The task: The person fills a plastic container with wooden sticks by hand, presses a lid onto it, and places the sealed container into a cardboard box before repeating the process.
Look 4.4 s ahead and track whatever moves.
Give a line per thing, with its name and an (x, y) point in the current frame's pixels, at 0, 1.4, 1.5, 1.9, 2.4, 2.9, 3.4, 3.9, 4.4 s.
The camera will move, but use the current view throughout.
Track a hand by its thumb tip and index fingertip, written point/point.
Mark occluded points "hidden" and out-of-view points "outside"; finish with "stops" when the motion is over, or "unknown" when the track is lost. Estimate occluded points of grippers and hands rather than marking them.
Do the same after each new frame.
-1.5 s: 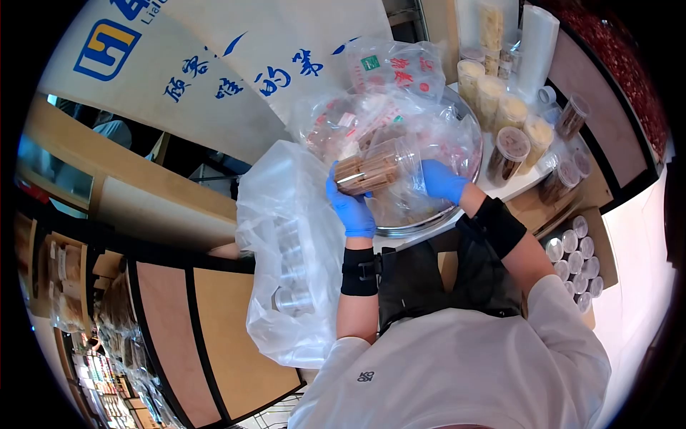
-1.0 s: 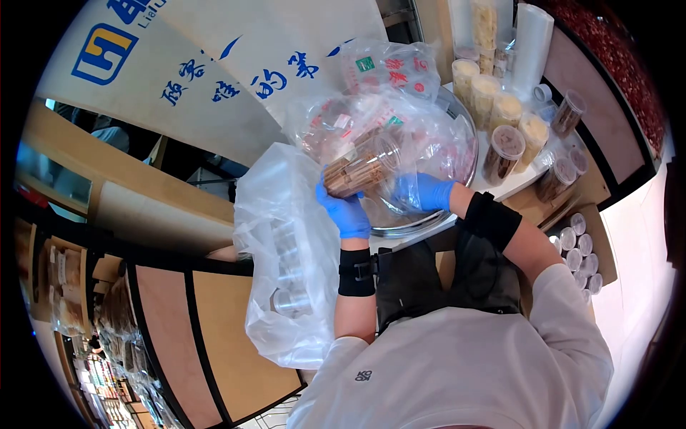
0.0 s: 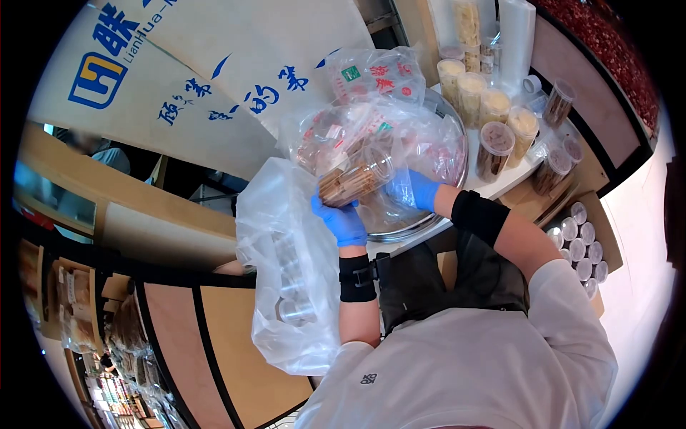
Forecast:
clear plastic jar of brown sticks: (355, 178) (356, 180) (360, 180) (364, 182) (369, 179) (369, 180) (370, 181) stops
small bunch of brown sticks: hidden hidden (420, 169) (394, 173) (369, 173) (366, 177) hidden hidden hidden
left hand: (313, 194)/(326, 175) (313, 193)/(324, 174) (316, 192)/(325, 173) (317, 189)/(329, 170) (324, 184)/(334, 169) (325, 184)/(335, 169) (328, 185)/(336, 169) (328, 182)/(339, 168) (324, 186)/(334, 168)
right hand: (386, 191)/(388, 190) (408, 184)/(407, 173) (426, 175)/(424, 161) (401, 181)/(393, 159) (386, 178)/(377, 159) (392, 183)/(378, 167) (395, 184)/(389, 176) (396, 194)/(392, 182) (402, 199)/(397, 187)

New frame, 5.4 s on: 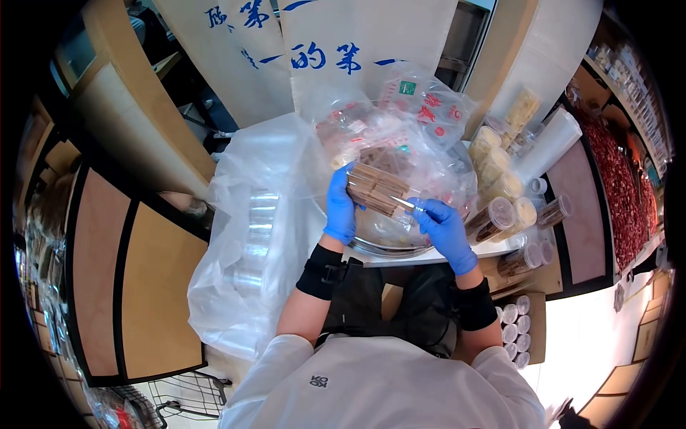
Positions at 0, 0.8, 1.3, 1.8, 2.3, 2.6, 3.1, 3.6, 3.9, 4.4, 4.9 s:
clear plastic jar of brown sticks: (384, 192) (388, 193) (381, 187) (368, 174) (367, 181) (365, 180) (366, 180) (365, 181) (363, 179) (379, 176) (401, 193)
small bunch of brown sticks: hidden hidden hidden hidden hidden hidden hidden hidden hidden (456, 187) (433, 192)
left hand: (342, 169)/(357, 161) (347, 171)/(363, 163) (338, 170)/(352, 162) (318, 172)/(334, 161) (352, 180)/(365, 171) (329, 172)/(346, 161) (333, 173)/(346, 162) (332, 171)/(348, 161) (327, 168)/(348, 160) (355, 171)/(367, 165) (358, 177)/(370, 166)
right hand: (415, 212)/(411, 200) (416, 206)/(410, 195) (439, 189)/(431, 184) (377, 209)/(373, 200) (370, 207)/(366, 201) (382, 196)/(380, 193) (389, 210)/(387, 204) (378, 206)/(378, 199) (392, 203)/(393, 192) (461, 198)/(453, 178) (436, 199)/(433, 183)

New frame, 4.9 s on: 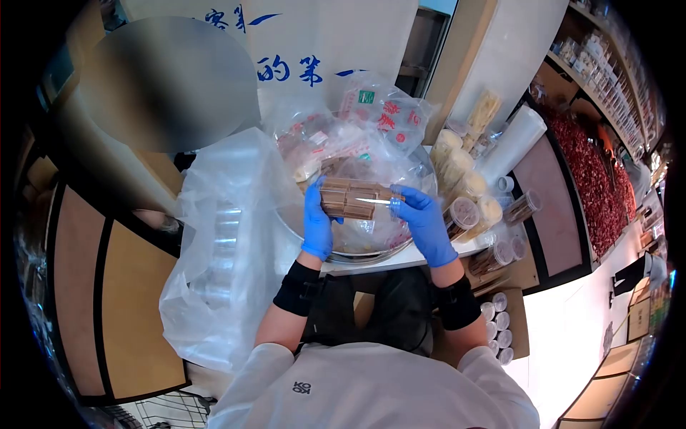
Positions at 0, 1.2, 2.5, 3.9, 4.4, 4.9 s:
clear plastic jar of brown sticks: (359, 199) (354, 203) (363, 208) (350, 204) (344, 191) (344, 193)
small bunch of brown sticks: (389, 196) (369, 198) hidden hidden hidden hidden
left hand: (315, 186)/(327, 176) (311, 185)/(326, 175) (331, 193)/(342, 183) (317, 189)/(332, 181) (307, 190)/(320, 178) (305, 191)/(318, 180)
right hand: (392, 203)/(389, 188) (389, 213)/(387, 201) (396, 208)/(394, 203) (407, 210)/(400, 199) (336, 202)/(335, 193) (337, 206)/(335, 199)

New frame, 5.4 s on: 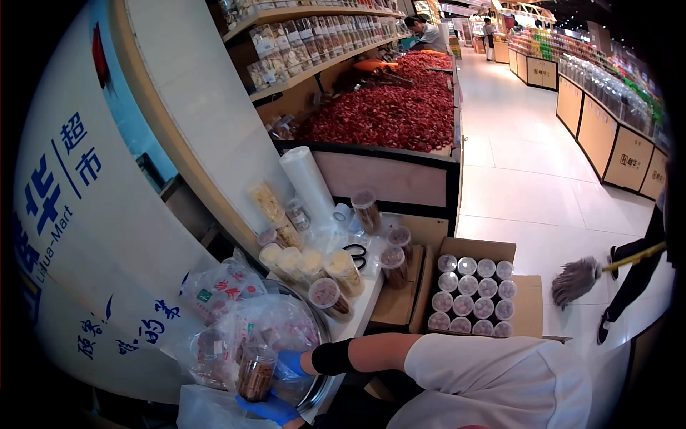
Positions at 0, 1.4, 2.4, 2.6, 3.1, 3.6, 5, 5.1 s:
small bunch of brown sticks: hidden hidden (272, 334) (265, 352) (264, 359) (268, 357) (273, 359) (274, 366)
right hand: (273, 370)/(268, 367) (272, 360)/(272, 361) (270, 332)/(265, 328) (266, 345)/(258, 343) (265, 349)/(260, 351) (271, 345)/(267, 348) (275, 354)/(267, 353) (274, 360)/(266, 359)

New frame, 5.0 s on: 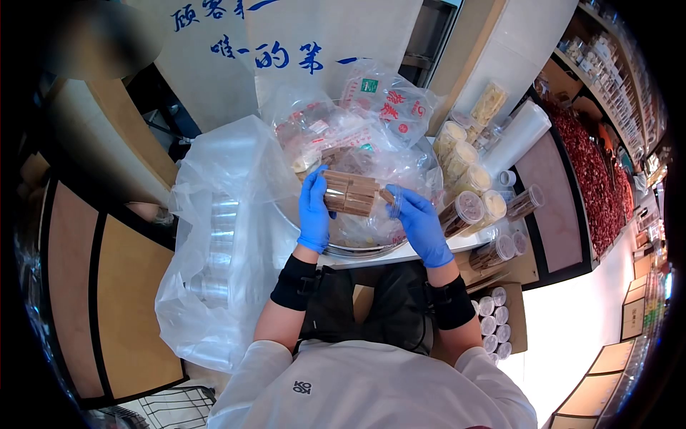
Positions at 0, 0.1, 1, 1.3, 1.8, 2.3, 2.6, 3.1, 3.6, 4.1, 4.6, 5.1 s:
clear plastic jar of brown sticks: (359, 195) (360, 199) (351, 191) (345, 191) (351, 189) (346, 195) (338, 187) (322, 176) (322, 179) (323, 181) (324, 181) (326, 186)
left hand: (320, 174)/(327, 165) (320, 175)/(329, 166) (304, 186)/(311, 163) (293, 181)/(299, 157) (302, 178)/(312, 158) (298, 183)/(309, 163) (287, 175)/(300, 156) (276, 180)/(278, 164) (278, 181)/(281, 164) (277, 181)/(283, 164) (280, 181)/(284, 164) (282, 181)/(289, 164)
right hand: (398, 197)/(387, 187) (395, 200)/(383, 190) (406, 203)/(403, 192) (404, 205)/(402, 196) (398, 202)/(397, 197) (395, 209)/(391, 200) (402, 187)/(400, 180) (355, 204)/(356, 201) (360, 205)/(360, 199) (354, 212)/(352, 206) (383, 195)/(382, 188) (384, 199)/(385, 184)

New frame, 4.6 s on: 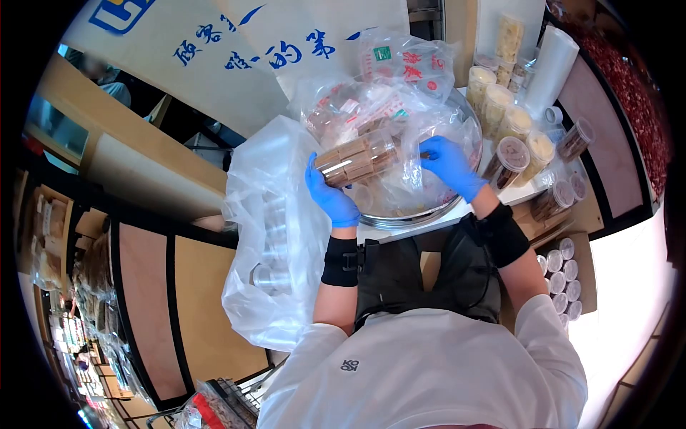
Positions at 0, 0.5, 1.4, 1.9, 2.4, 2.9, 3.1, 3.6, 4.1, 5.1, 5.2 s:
small bunch of brown sticks: (426, 154) (408, 156) (389, 166) (387, 161) hidden hidden hidden hidden hidden hidden hidden
left hand: (313, 169)/(316, 152) (315, 168)/(319, 151) (312, 166)/(321, 148) (312, 169)/(318, 151) (323, 172)/(330, 153) (322, 170)/(331, 152) (323, 172)/(335, 153) (312, 172)/(319, 155) stops
right hand: (421, 158)/(419, 151) (414, 164)/(411, 148) (406, 166)/(402, 156) (425, 153)/(425, 149) (411, 160)/(409, 153) (393, 136)/(394, 129) (388, 138)/(390, 131) (386, 150)/(385, 141) (393, 161)/(388, 149) (432, 155)/(431, 142) (430, 160)/(429, 149)

